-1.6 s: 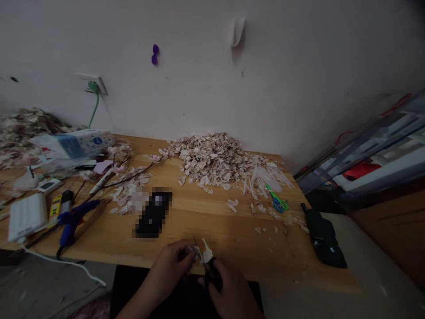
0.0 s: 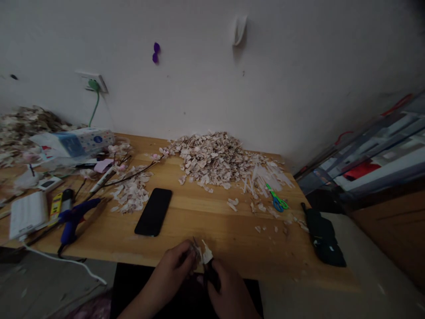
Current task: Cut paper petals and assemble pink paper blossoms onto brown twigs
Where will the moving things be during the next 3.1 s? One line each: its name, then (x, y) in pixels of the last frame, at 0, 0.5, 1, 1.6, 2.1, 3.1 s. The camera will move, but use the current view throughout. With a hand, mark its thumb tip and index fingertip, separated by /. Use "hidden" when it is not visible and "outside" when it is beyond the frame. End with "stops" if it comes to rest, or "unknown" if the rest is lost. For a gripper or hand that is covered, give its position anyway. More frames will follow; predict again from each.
black-handled scissors: (207, 268) (206, 271) (205, 273) (206, 273) (229, 248) (206, 248)
pale pink paper petal piece: (201, 255) (201, 257) (199, 259) (198, 258) (197, 247) hidden
left hand: (198, 249)/(195, 264) (197, 255)/(194, 267) (190, 259)/(189, 270) (192, 257)/(192, 268) (192, 250)/(202, 248) (131, 198)/(123, 191)
right hand: (210, 281)/(204, 271) (210, 283)/(204, 271) (208, 286)/(202, 275) (208, 284)/(201, 275) (222, 249)/(219, 255) (216, 256)/(204, 239)

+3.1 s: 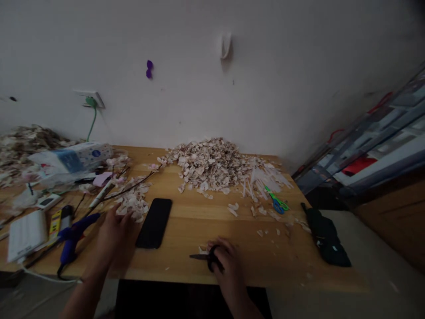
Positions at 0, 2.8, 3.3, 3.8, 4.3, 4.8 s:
black-handled scissors: (209, 258) (301, 218) (243, 206) (236, 200) (220, 215) (216, 216)
left hand: (131, 211)/(123, 204) (210, 254)/(214, 255) unknown
right hand: (220, 265)/(207, 249) (305, 218)/(303, 215) (243, 209)/(242, 209) (238, 202)/(237, 201) (213, 217)/(214, 217) (214, 221)/(213, 216)

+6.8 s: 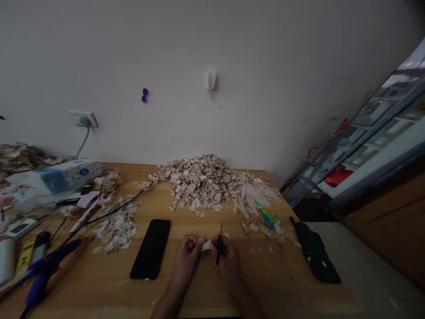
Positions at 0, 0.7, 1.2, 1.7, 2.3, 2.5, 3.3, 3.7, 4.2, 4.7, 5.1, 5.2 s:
black-handled scissors: (219, 245) (214, 245) (214, 247) (215, 247) (218, 249) (219, 249) (233, 255) (197, 251) stops
folded pale pink paper strip: (206, 245) (208, 243) (207, 243) (208, 241) (207, 243) (208, 243) (194, 238) (184, 238) stops
left hand: (205, 241)/(197, 246) (206, 243)/(201, 237) (205, 241)/(202, 238) (205, 243)/(205, 238) (209, 245)/(206, 240) (208, 245)/(207, 245) (198, 237)/(196, 241) (187, 236)/(184, 239) (187, 237)/(184, 239) (189, 238)/(186, 239) stops
right hand: (210, 245)/(213, 242) (206, 246)/(212, 237) (208, 247)/(211, 239) (205, 246)/(210, 238) (210, 246)/(213, 241) (211, 246)/(214, 240) (235, 251)/(225, 251) (196, 263)/(199, 246) (198, 264)/(199, 252) (198, 262)/(198, 254) stops

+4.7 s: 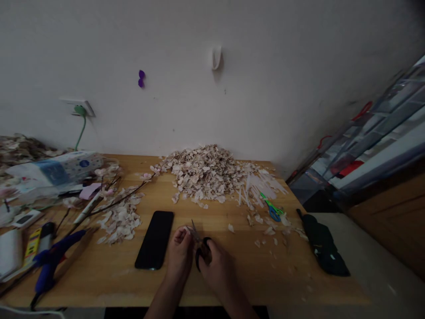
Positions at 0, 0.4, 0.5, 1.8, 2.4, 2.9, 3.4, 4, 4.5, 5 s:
black-handled scissors: (199, 245) (199, 244) (200, 244) (200, 244) (203, 244) (203, 244) (203, 242) (206, 243) (213, 248) (214, 249)
folded pale pink paper strip: (186, 230) (187, 230) (187, 230) (191, 232) (194, 233) (195, 235) (193, 232) (196, 233) (201, 236) (202, 235)
left hand: (192, 231)/(189, 231) (192, 231)/(191, 234) (191, 231)/(190, 232) (194, 233)/(193, 234) (195, 234)/(196, 234) (197, 234)/(197, 235) (196, 235)/(195, 234) (198, 235)/(198, 236) (204, 238)/(205, 241) (205, 238)/(206, 240)
right hand: (201, 253)/(202, 245) (201, 252)/(201, 247) (201, 252)/(201, 248) (204, 253)/(203, 248) (205, 253)/(204, 245) (206, 253)/(205, 246) (207, 253)/(205, 244) (210, 254)/(207, 247) (218, 259)/(215, 251) (219, 259)/(216, 253)

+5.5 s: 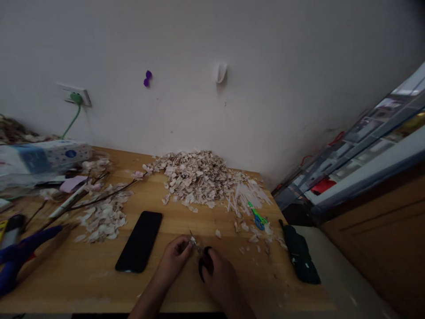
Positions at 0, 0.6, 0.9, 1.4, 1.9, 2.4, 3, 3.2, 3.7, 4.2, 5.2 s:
black-handled scissors: (202, 254) (201, 255) (201, 255) (203, 256) (200, 254) (198, 257) (201, 261) (202, 259) (200, 257) (203, 258) (208, 263)
folded pale pink paper strip: (193, 240) (194, 241) (194, 243) (194, 244) (194, 242) (191, 243) (193, 245) (195, 244) (192, 243) (194, 245) (197, 249)
left hand: (195, 243)/(194, 249) (195, 242)/(193, 248) (195, 243)/(193, 248) (196, 246)/(193, 251) (193, 242)/(192, 248) (191, 242)/(191, 249) (194, 246)/(193, 251) (195, 247)/(196, 250) (193, 243)/(193, 249) (197, 245)/(197, 252) (199, 250)/(202, 255)
right hand: (206, 265)/(203, 255) (205, 264)/(203, 258) (205, 266)/(202, 256) (206, 266)/(204, 257) (202, 265)/(201, 254) (200, 268)/(199, 256) (203, 269)/(203, 259) (204, 268)/(203, 258) (202, 269)/(202, 257) (205, 269)/(206, 258) (213, 271)/(211, 263)

